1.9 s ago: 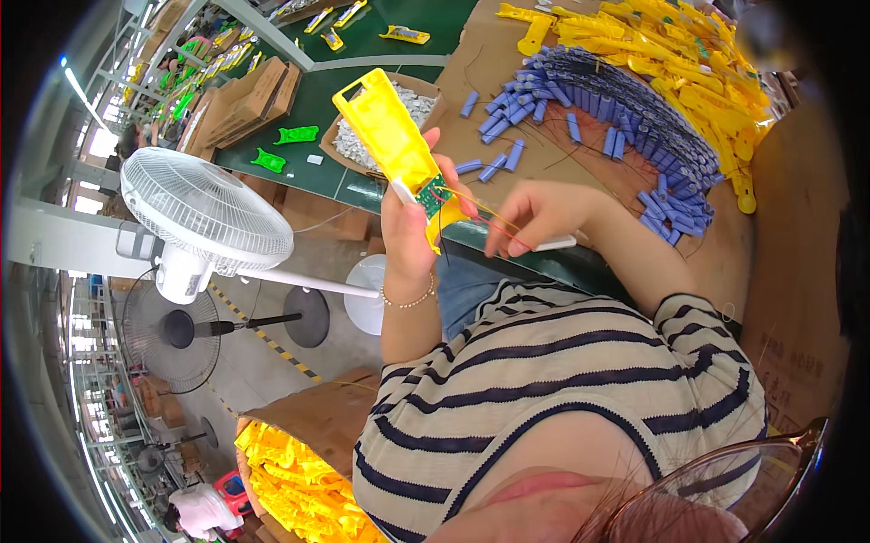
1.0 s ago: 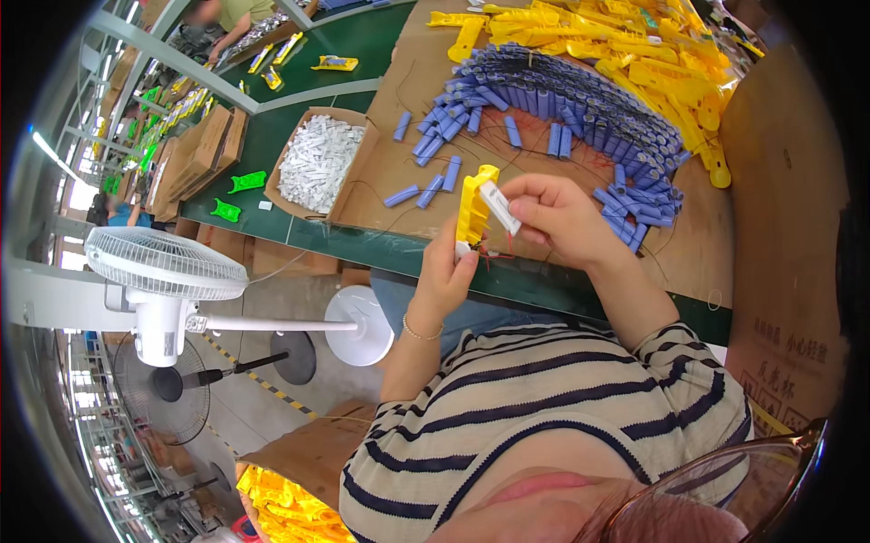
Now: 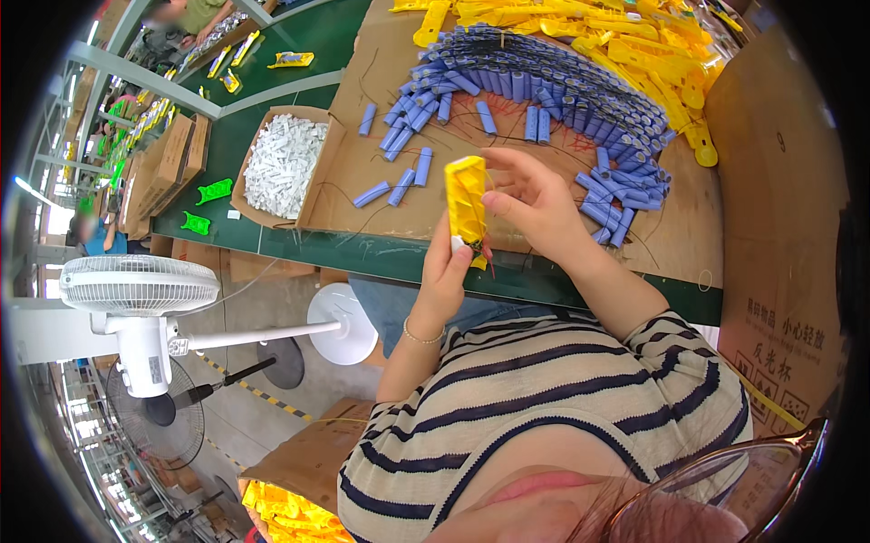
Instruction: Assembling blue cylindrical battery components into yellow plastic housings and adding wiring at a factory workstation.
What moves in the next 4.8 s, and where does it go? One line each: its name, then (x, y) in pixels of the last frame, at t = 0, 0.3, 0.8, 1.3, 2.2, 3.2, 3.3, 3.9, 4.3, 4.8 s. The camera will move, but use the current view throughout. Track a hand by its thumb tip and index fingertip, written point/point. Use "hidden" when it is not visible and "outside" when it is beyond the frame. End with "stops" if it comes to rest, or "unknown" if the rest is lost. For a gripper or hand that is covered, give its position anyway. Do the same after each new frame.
yellow plastic housing with circuit board: (468, 208) (459, 198) (426, 194) (436, 196) (408, 211) (437, 205) (450, 204) (444, 207) (445, 206) (451, 204)
blue cylindrical battery with wires: (485, 117) (485, 117) (485, 117) (485, 117) (485, 117) (468, 213) (464, 213) (457, 210) (463, 213) (464, 210)
left hand: (473, 246)/(472, 207) (469, 239)/(460, 195) (447, 234)/(429, 196) (451, 237)/(428, 200) (421, 231)/(412, 207) (450, 227)/(438, 199) (462, 230)/(450, 201) (465, 227)/(441, 201) (468, 227)/(446, 200) (476, 234)/(451, 201)
right hand: (487, 198)/(485, 167) (480, 213)/(487, 197) (475, 219)/(482, 210) (464, 221)/(470, 218) (456, 235)/(456, 230) (476, 210)/(456, 187) (472, 213)/(457, 189) (459, 224)/(456, 190) (466, 214)/(465, 187) (464, 213)/(466, 197)

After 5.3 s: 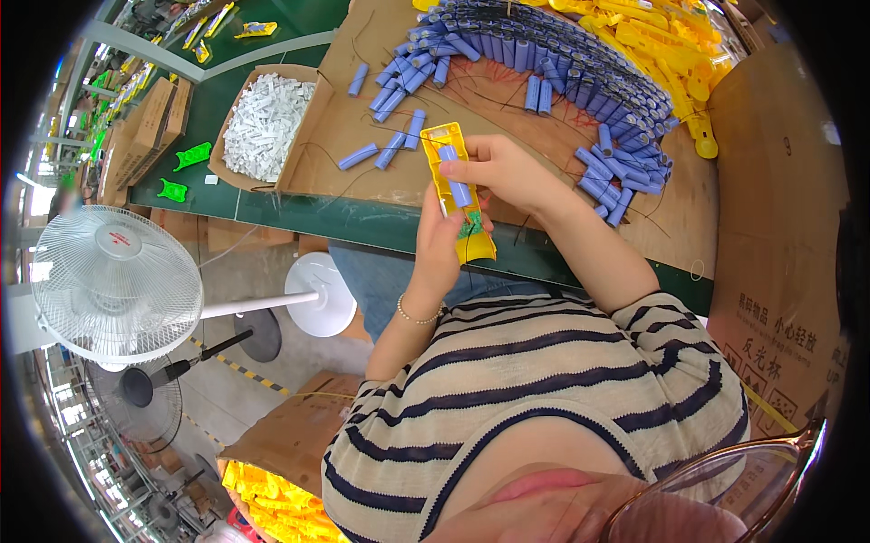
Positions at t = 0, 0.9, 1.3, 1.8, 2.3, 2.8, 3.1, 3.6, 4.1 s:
yellow plastic housing with circuit board: (458, 189) (439, 199) (383, 212) (358, 230) (364, 222) (366, 189) (390, 175) (413, 169) (428, 183)
blue cylindrical battery with wires: (455, 176) (441, 181) (388, 199) (368, 216) (377, 208) (389, 179) (425, 175) (439, 169) (448, 170)
small white plastic clip: hidden hidden hidden hidden hidden (357, 119) (403, 145) stops
left hand: (458, 208)/(462, 176) (430, 196)/(445, 183) (371, 212)/(373, 193) (346, 231)/(347, 215) (352, 223)/(354, 208) (360, 201)/(353, 184) (396, 203)/(366, 179) (423, 195)/(395, 174) (433, 198)/(414, 172)
right hand: (443, 167)/(441, 166) (415, 177)/(422, 184) (316, 90)/(316, 81) (311, 91)/(309, 90) (299, 91)/(296, 92) (370, 121)/(351, 114) (417, 140)/(404, 144) (419, 142)/(415, 135) (423, 133)/(421, 113)

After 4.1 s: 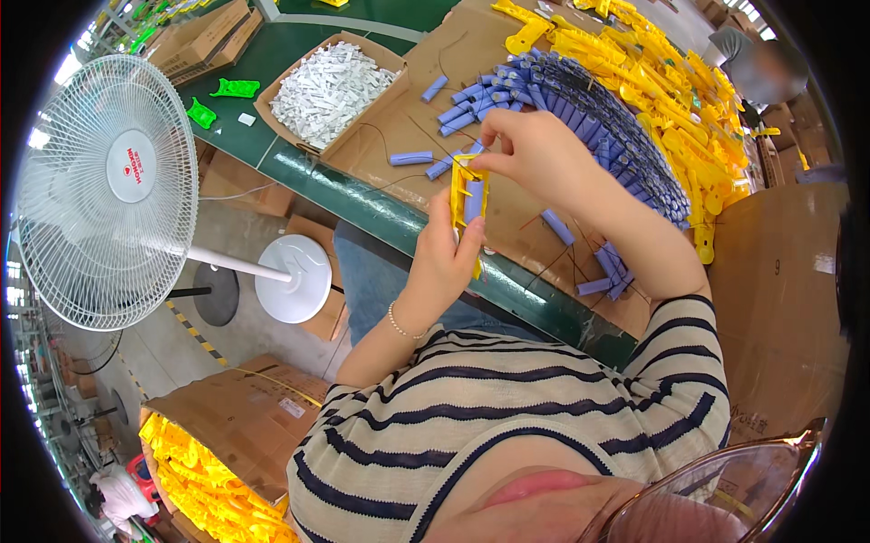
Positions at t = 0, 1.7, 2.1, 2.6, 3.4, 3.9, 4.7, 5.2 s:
yellow plastic housing with circuit board: (469, 206) (391, 0) stops
yellow plastic housing with circuit board: hidden (576, 23) (568, 22) (602, 0) (506, 191) (449, 196) (459, 198) (497, 198)
blue cylindrical battery with wires: (473, 202) outside stops
white oblong wired module: hidden hidden hidden hidden (584, 217) (611, 223) (622, 228) (579, 226)
left hand: (477, 222)/(466, 192) (430, 241)/(435, 225) (401, 266)/(411, 257) (420, 240)/(428, 231) (499, 198)/(519, 161) (459, 217)/(449, 166) (481, 215)/(461, 169) (499, 214)/(509, 189)
right hand: (493, 160)/(497, 142) (622, 43)/(635, 48) (587, 26)/(585, 16) (615, 17)/(619, 21) (594, 246)/(528, 208) (597, 234)/(607, 188) (617, 219)/(620, 208) (582, 230)/(565, 217)

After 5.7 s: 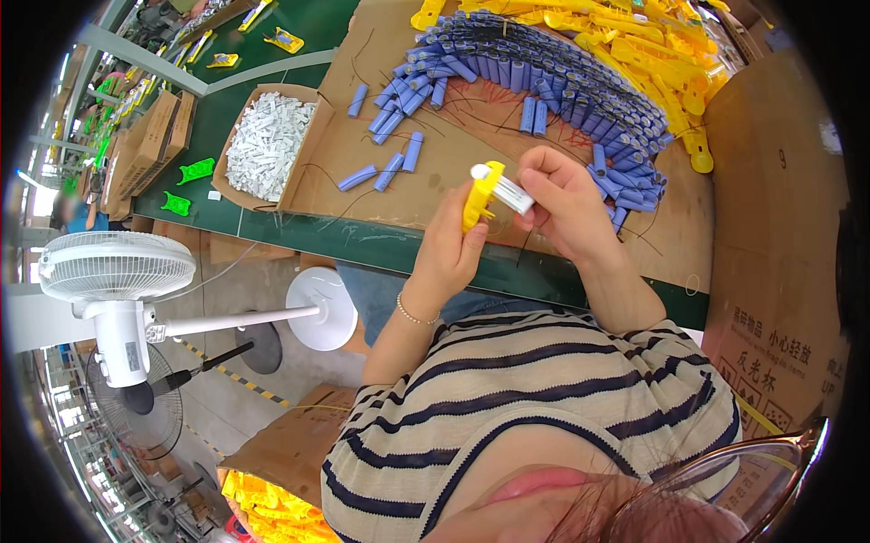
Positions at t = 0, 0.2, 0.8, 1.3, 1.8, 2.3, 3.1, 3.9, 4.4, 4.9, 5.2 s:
yellow plastic housing with circuit board: (480, 197) (481, 199) (497, 204) (466, 189) (442, 189) (441, 204) (463, 192) (474, 217) (461, 220) (404, 231) (377, 250)
blue cylindrical battery with wires: (540, 118) (540, 118) (540, 118) (540, 118) (540, 118) (523, 143) (483, 201) (472, 197) (456, 200) (395, 222) (368, 241)
white oblong wired module: (504, 190) (480, 173) hidden hidden hidden hidden hidden hidden hidden hidden hidden
left hand: (483, 222)/(474, 184) (481, 223)/(488, 204) (494, 221)/(506, 209) (466, 208)/(468, 174) (445, 205)/(447, 180) (450, 216)/(449, 192) (478, 217)/(471, 184) (477, 216)/(480, 190) (455, 210)/(468, 190) (409, 232)/(404, 207) (386, 251)/(375, 228)
right hand: (520, 181)/(515, 172) (508, 194)/(509, 171) (508, 188)/(497, 160) (487, 209)/(494, 198) (475, 231)/(477, 226) (540, 116)/(526, 113) (469, 205)/(488, 195) (450, 191)/(465, 184) (437, 192)/(448, 173) (361, 120)/(359, 108) (309, 113)/(305, 108)

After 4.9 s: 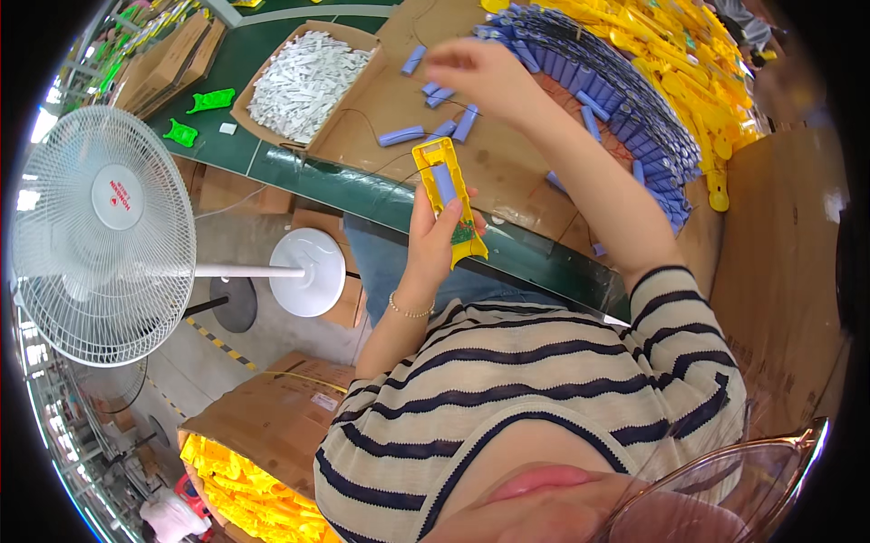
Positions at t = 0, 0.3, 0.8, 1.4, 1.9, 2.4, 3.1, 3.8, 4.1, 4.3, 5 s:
yellow plastic housing with circuit board: (450, 198) (402, 214) (386, 208) (393, 205) (382, 178) (480, 171) (532, 204) outside outside stops
blue cylindrical battery with wires: (444, 186) (402, 202) (391, 196) (397, 193) (391, 178) (491, 185) (538, 195) outside outside stops
small white plastic clip: hidden hidden hidden (345, 51) (477, 126) (514, 129) hidden hidden hidden hidden hidden
left hand: (456, 200)/(452, 175) (425, 215)/(415, 190) (419, 211)/(410, 184) (424, 207)/(417, 183) (429, 196)/(411, 157) (499, 202)/(467, 154) (521, 220)/(510, 178) (472, 228)/(476, 210) (455, 245)/(459, 224) (451, 238)/(456, 219) (444, 208)/(447, 197)
right hand: (434, 74)/(430, 63) (361, 59)/(357, 53) (349, 81)/(353, 73) (351, 63)/(351, 55) (496, 127)/(498, 116) (547, 125)/(540, 122) (530, 150)/(510, 127) outside outside outside (670, 2)/outside

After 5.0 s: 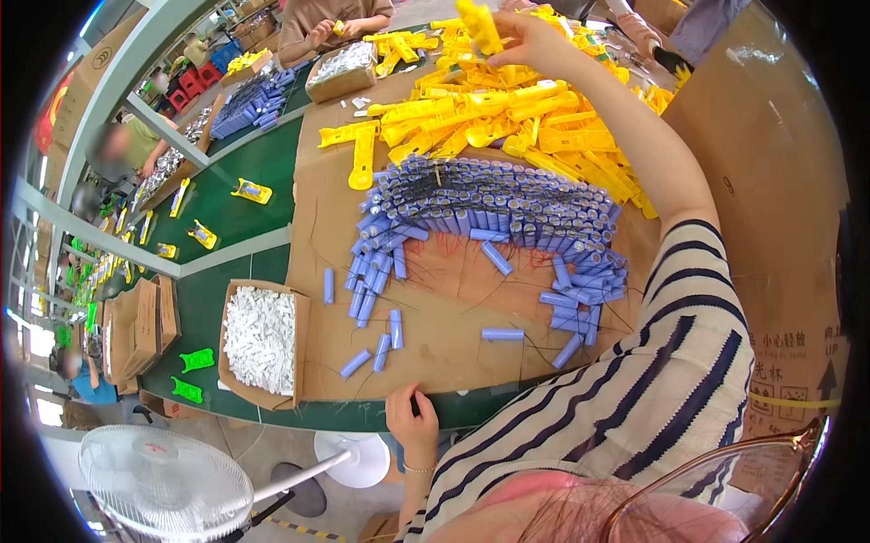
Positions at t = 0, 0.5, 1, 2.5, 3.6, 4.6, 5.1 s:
yellow plastic housing with circuit board: (480, 27) (412, 339) (357, 388) (422, 370) (492, 376) (493, 408) (485, 410)
white oblong wired module: hidden (513, 419) (486, 461) (496, 385) hidden (477, 389) (465, 380)
left hand: (418, 394)/(415, 386) (411, 369)/(423, 294) (349, 420)/(347, 341) (419, 395)/(427, 353) (480, 397)/(504, 365) (473, 404)/(475, 351) (465, 412)/(451, 353)
right hand: (492, 64)/(473, 30) (445, 351)/(410, 347) (492, 415)/(472, 407) (511, 405)/(484, 360) (485, 342)/(465, 319) (493, 418)/(448, 371) (479, 403)/(439, 355)

